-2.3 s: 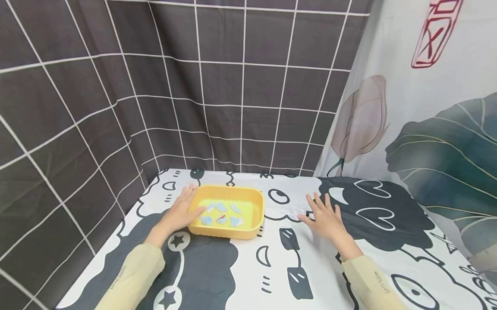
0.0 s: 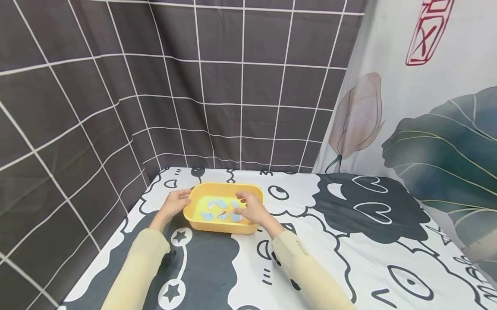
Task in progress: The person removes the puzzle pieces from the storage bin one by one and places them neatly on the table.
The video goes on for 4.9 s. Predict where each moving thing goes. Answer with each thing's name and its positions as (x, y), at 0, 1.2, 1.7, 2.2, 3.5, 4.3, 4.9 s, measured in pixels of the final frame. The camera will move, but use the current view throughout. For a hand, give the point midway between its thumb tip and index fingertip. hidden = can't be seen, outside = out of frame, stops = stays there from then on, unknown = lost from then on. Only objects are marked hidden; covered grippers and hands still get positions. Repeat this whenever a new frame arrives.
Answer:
light blue puzzle piece: (236, 218) (236, 218) (236, 218) (235, 218) (279, 197) (280, 217) (279, 217)
right hand: (237, 202) (241, 220) (241, 221) (241, 222) (285, 203) (286, 221) (281, 206)

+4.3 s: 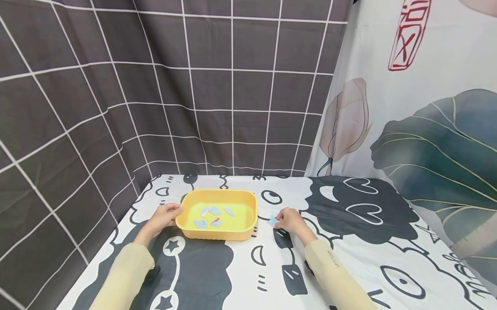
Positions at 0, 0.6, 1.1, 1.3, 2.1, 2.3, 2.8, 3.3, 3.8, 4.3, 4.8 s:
blue and red puzzle piece: (216, 222) (216, 222) (216, 222) (216, 222) (215, 223) (215, 223) (215, 220) (239, 199) (281, 205) (287, 219) (286, 220)
right hand: (280, 225) (274, 210) (237, 205) (225, 211) (215, 225) (216, 226) (216, 222) (242, 200) (284, 207) (290, 221) (290, 222)

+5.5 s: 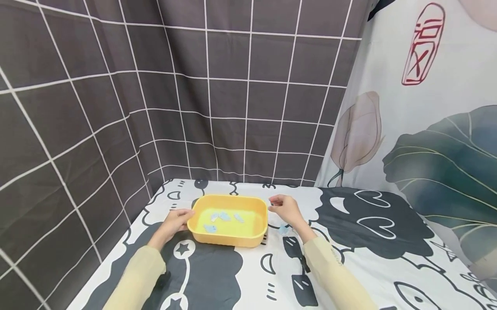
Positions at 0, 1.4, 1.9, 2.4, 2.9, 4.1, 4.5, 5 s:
light blue puzzle piece: (210, 228) (208, 228) (209, 228) (212, 218) (236, 204) (308, 228) (309, 231) (310, 234)
right hand: (272, 206) (211, 231) (211, 232) (215, 222) (239, 206) (312, 231) (313, 232) (304, 216)

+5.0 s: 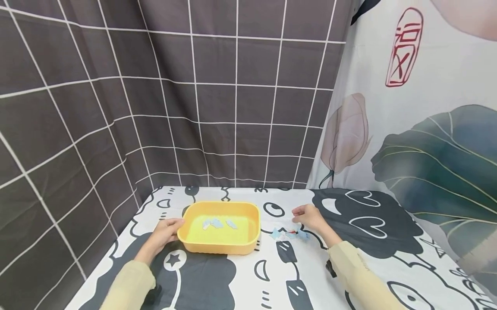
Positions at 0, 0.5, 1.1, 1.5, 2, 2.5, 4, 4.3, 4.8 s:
narrow light blue puzzle piece: (231, 224) (231, 224) (231, 224) (231, 225) (230, 223) (230, 222) (259, 202) (277, 200) (305, 211)
right hand: (297, 218) (258, 211) (235, 219) (232, 225) (236, 227) (234, 225) (266, 205) (283, 203) (310, 214)

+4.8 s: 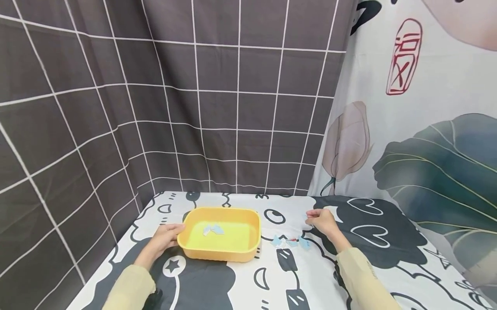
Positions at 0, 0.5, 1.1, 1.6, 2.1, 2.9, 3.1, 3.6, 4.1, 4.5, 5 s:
narrow light blue puzzle piece: (306, 217) (314, 232) (316, 240) stops
right hand: (311, 220) (320, 235) (322, 243) (322, 241) (307, 224) (252, 221) (242, 223) (225, 227) (219, 231) stops

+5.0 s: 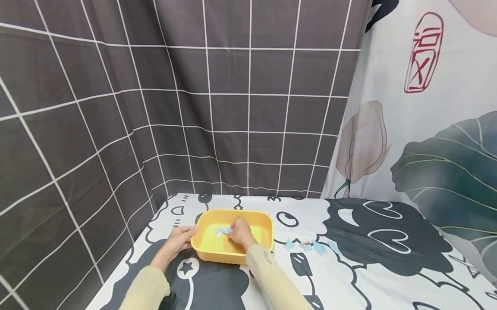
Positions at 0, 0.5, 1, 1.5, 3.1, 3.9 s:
light blue puzzle piece: (228, 230) (226, 224) (245, 212) (276, 207) (348, 243) (345, 246)
right hand: (233, 234) (230, 228) (250, 217) (282, 211) (357, 249) (353, 247)

